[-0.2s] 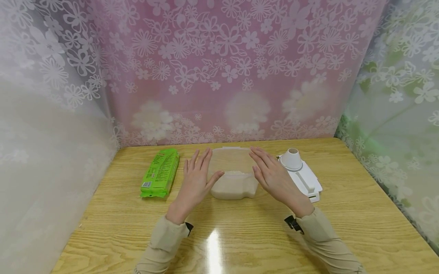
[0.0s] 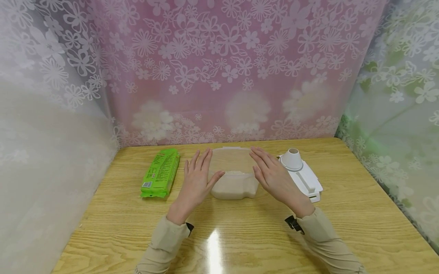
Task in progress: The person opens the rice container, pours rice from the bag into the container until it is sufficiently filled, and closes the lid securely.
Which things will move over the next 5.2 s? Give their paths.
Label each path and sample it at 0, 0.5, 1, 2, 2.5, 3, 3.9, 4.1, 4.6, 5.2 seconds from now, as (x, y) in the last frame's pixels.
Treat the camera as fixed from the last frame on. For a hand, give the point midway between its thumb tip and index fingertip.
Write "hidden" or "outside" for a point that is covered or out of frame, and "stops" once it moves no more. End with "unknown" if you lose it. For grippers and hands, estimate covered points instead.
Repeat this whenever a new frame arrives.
white lid with cone-shaped cup: (300, 174) (300, 174) (300, 174) (289, 174) (293, 173) (294, 173) (295, 173) (295, 173) (294, 169) (296, 159)
right hand: (256, 160) (256, 160) (256, 159) (286, 157) (296, 166) (305, 174) (308, 175) (308, 174) (309, 169) (312, 160)

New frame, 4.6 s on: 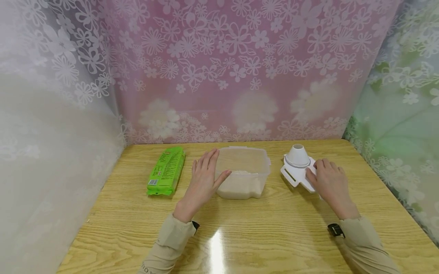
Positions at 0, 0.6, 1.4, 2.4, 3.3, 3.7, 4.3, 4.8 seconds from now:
white lid with cone-shaped cup: (301, 170) (304, 160) (294, 153) (256, 158) (242, 159) (240, 160) stops
right hand: (316, 170) (320, 162) (312, 155) (275, 155) (260, 154) (257, 153) (250, 154) (250, 155)

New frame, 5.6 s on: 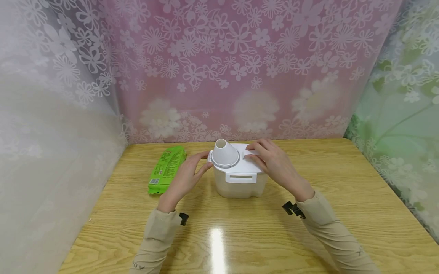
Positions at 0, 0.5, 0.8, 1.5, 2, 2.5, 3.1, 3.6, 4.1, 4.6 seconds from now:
left hand: (216, 157) (216, 158) (216, 158) (213, 156) (217, 169) (219, 170) stops
right hand: (251, 154) (259, 149) (260, 155) (258, 154) (249, 155) stops

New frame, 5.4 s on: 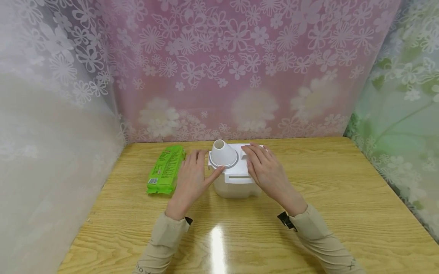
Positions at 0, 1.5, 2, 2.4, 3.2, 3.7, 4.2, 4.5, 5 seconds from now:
right hand: (249, 154) (254, 152) (272, 155) (273, 166) (274, 165) (273, 166) (271, 167) (272, 166) (274, 156)

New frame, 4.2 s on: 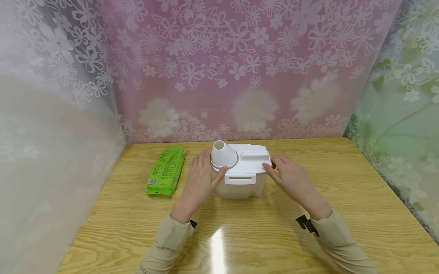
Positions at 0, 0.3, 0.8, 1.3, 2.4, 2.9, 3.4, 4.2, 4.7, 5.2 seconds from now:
left hand: (224, 158) (224, 158) (223, 159) (221, 160) (220, 158) (237, 169) (241, 175) (233, 167) (230, 172) (236, 176)
right hand: (271, 168) (272, 167) (274, 156) (268, 147) (274, 160) (269, 152) (269, 152) (272, 171) (273, 157) (268, 158)

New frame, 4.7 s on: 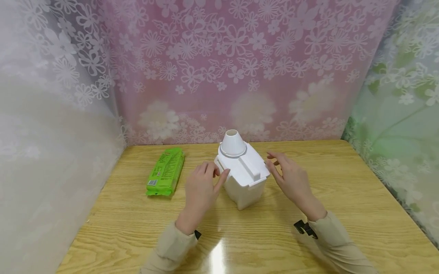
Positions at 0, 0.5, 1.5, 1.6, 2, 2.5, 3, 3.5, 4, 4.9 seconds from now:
left hand: (228, 173) (234, 177) (224, 170) (224, 170) (227, 171) (227, 173) (227, 173) (226, 172) (227, 171) (228, 159)
right hand: (271, 158) (266, 159) (262, 165) (260, 164) (253, 167) stops

